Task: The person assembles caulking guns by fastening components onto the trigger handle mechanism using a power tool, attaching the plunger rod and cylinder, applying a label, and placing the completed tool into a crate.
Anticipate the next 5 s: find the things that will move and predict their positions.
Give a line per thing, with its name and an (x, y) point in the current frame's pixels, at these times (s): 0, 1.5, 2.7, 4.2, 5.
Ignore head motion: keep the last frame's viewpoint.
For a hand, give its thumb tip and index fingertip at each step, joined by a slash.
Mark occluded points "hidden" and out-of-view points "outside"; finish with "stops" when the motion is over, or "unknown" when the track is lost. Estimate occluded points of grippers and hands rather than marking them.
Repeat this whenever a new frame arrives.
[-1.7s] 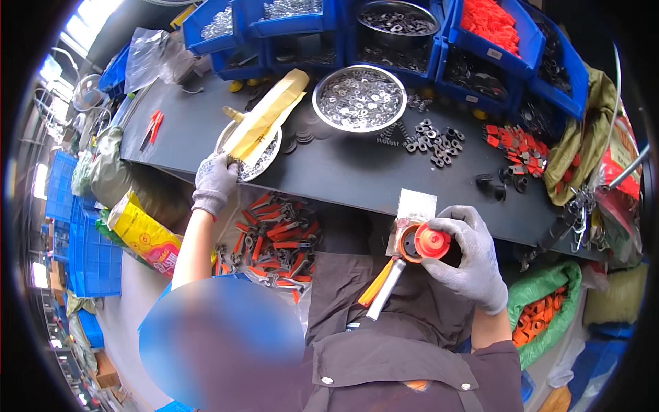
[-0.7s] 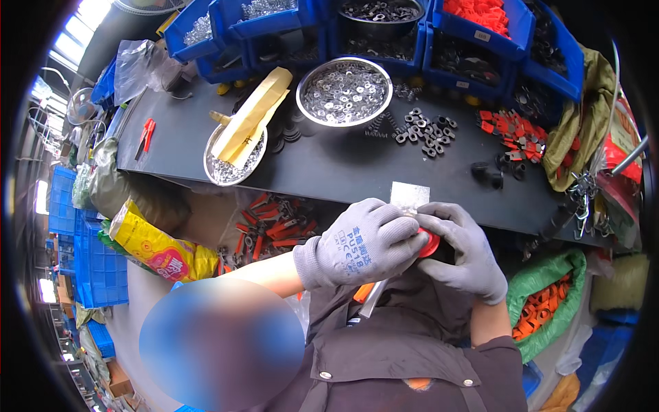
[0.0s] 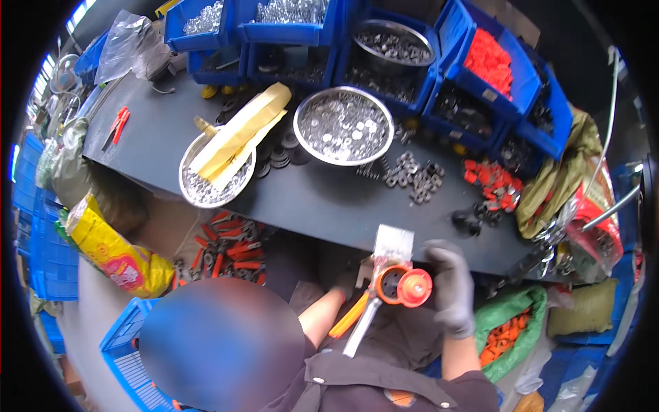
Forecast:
caulking gun handle with orange collar and plunger: (379, 291) (334, 262) (334, 251) (351, 351) (292, 308)
black cylinder barrel: hidden hidden (488, 406) (584, 304) (392, 258)
left hand: (343, 248)/(345, 242) (332, 261)/(353, 240) (344, 251)/(334, 227) (396, 368)/(422, 328) (302, 280)/(316, 252)
right hand: (430, 310)/(432, 265) (570, 327)/(578, 314) (481, 409)/(484, 393) (521, 378)/(513, 343) (508, 320)/(513, 318)

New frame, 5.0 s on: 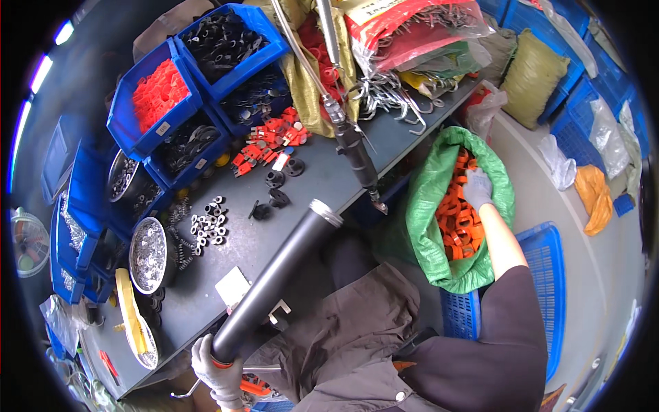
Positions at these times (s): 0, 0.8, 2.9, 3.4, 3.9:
caulking gun handle with orange collar and plunger: (239, 379) (224, 377) outside outside (224, 405)
black cylinder barrel: (272, 282) (291, 309) (156, 315) outside (192, 406)
orange end cap: hidden (374, 228) (78, 150) hidden outside
left hand: (231, 357)/(208, 338) (239, 359)/(215, 342) (202, 377)/(172, 370) outside/(151, 384) (226, 378)/(224, 357)
right hand: (465, 182)/(467, 174) (369, 197)/(338, 199) (243, 228)/(237, 214) (259, 337)/(262, 357) (290, 291)/(295, 300)

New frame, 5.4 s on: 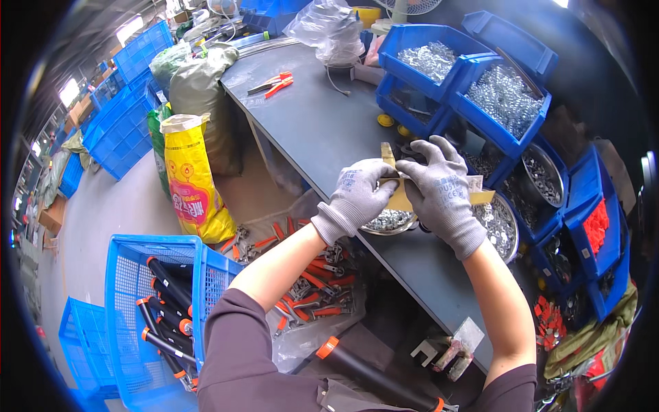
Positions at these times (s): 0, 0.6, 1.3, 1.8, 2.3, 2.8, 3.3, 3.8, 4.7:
caulking gun handle with orange collar and plunger: (446, 407) (446, 407) (446, 407) outside outside outside outside outside outside
black cylinder barrel: (381, 378) (381, 378) (381, 378) (380, 383) (377, 384) (377, 384) (380, 385) (379, 388) (305, 328)
orange end cap: (327, 348) (327, 348) (327, 348) (321, 347) (316, 345) (316, 345) (317, 344) (316, 344) (166, 114)
yellow label backing sheet: (404, 192) (414, 191) (412, 176) (391, 192) stops
small white label: hidden hidden (470, 270) (389, 396) (378, 389) (377, 388) (378, 388) (378, 389) (396, 275)
left hand: (392, 182)/(390, 177) (394, 178)/(396, 172) (375, 166)/(369, 159) (353, 371)/(369, 370) (356, 392)/(374, 396) (358, 391)/(375, 392) (351, 385)/(367, 365) (355, 383)/(374, 377) (418, 376)/(363, 279)
right hand: (415, 182)/(406, 164) (443, 188)/(440, 175) (485, 276)/(487, 273) (396, 400)/(399, 400) (384, 394)/(388, 394) (384, 392)/(387, 393) (389, 395)/(404, 384) (387, 388)/(384, 388) (440, 360)/(462, 315)

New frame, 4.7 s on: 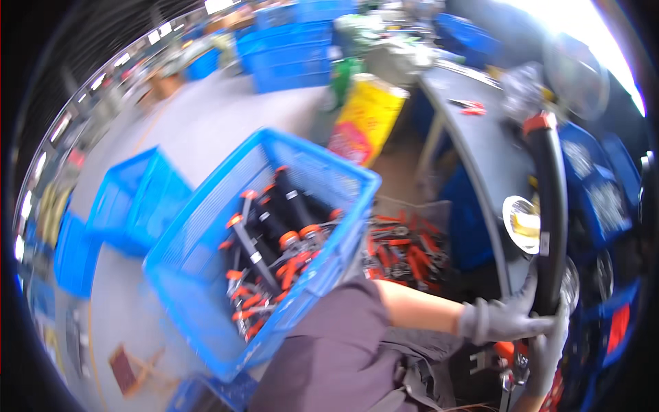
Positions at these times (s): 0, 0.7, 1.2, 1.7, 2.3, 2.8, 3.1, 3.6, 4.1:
caulking gun handle with orange collar and plunger: (517, 358) (251, 282) hidden hidden hidden hidden hidden hidden hidden
black cylinder barrel: (553, 216) (237, 210) hidden hidden hidden hidden hidden hidden hidden
orange end cap: (539, 124) (235, 177) hidden hidden hidden hidden hidden hidden hidden
silver and orange trigger handle: hidden hidden hidden hidden (490, 270) (573, 313) (573, 318) stops
left hand: (548, 293)/(540, 232) (245, 231)/(231, 219) (418, 275)/(417, 267) (407, 277)/(415, 264) (492, 283)/(497, 266) (557, 332)/(576, 306) (557, 337)/(573, 321) (556, 338)/(576, 318) (555, 329)/(575, 313)
right hand: (530, 323)/(550, 296) (520, 348)/(518, 339) (526, 361)/(523, 356) (525, 356)/(530, 352) (552, 323)/(557, 324) (559, 351)/(560, 345) (555, 356)/(559, 349) (555, 354)/(561, 351) (559, 343)/(565, 344)

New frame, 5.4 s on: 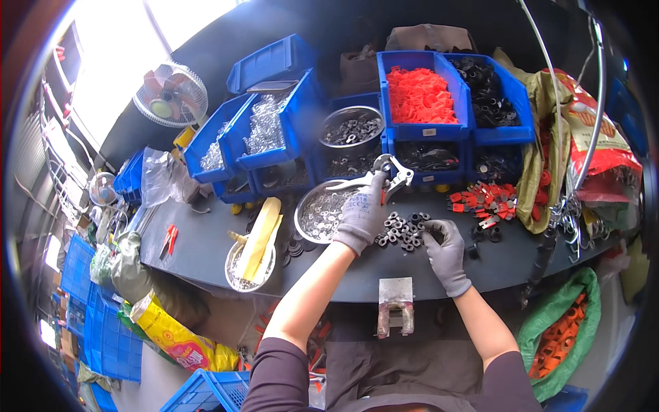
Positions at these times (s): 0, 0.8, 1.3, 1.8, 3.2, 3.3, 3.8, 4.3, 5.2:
silver and orange trigger handle: (391, 177) (407, 208) (414, 228) (431, 219) (431, 230) (436, 229) (416, 232) (373, 228) (348, 256)
orange-tipped release lever: hidden hidden hidden hidden (453, 259) (450, 260) (433, 255) (377, 218) (336, 260)
left hand: (384, 198)/(381, 179) (423, 234)/(413, 210) (420, 249)/(415, 228) (431, 232)/(431, 223) (434, 243)/(435, 234) (439, 247)/(436, 238) (427, 250)/(417, 237) (386, 238)/(379, 202) (335, 274)/(357, 256)
right hand: (424, 233)/(426, 224) (430, 229)/(431, 222) (452, 243)/(451, 239) (494, 220)/(491, 212) (467, 282)/(464, 258) (462, 287)/(457, 263) (446, 281)/(435, 259) (398, 245)/(377, 222) (423, 239)/(426, 234)

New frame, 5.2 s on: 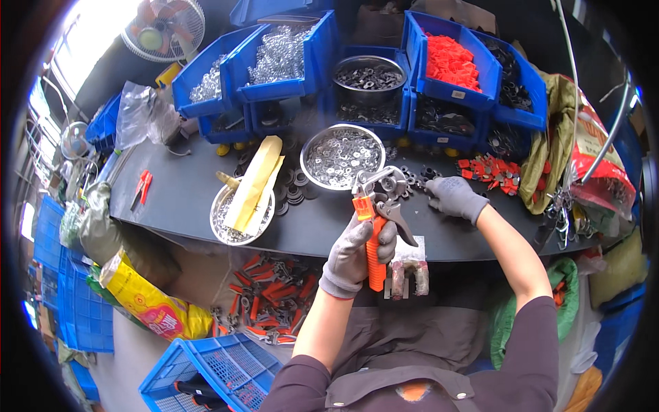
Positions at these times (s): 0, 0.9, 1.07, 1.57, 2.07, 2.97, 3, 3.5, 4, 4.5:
silver and orange trigger handle: (377, 204) (485, 245) (466, 225) (469, 228) (465, 217) (408, 191) (409, 191) (421, 196) (425, 209) (418, 272)
orange-tipped release lever: (362, 207) (479, 265) (468, 249) (471, 251) (471, 241) (426, 204) (426, 205) (437, 213) (443, 237) (451, 289)
hooked steel plunger rod: hidden hidden hidden hidden (555, 279) (494, 257) (494, 257) (477, 261) (475, 279) (466, 266)
left hand: (363, 223)/(384, 205) (481, 277)/(477, 240) (468, 258)/(470, 221) (467, 254)/(473, 223) (470, 245)/(466, 210) (428, 221)/(408, 187) (427, 221)/(406, 185) (429, 231)/(418, 186) (426, 252)/(419, 207) (408, 333)/(428, 295)
right hand: (431, 200)/(433, 195) (514, 247)/(515, 243) (565, 211)/(563, 208) (579, 184)/(582, 188) (550, 298)/(553, 281) (516, 291)/(503, 270) (516, 290)/(503, 268) (489, 284)/(481, 266) (486, 293)/(472, 273) (465, 287)/(463, 277)

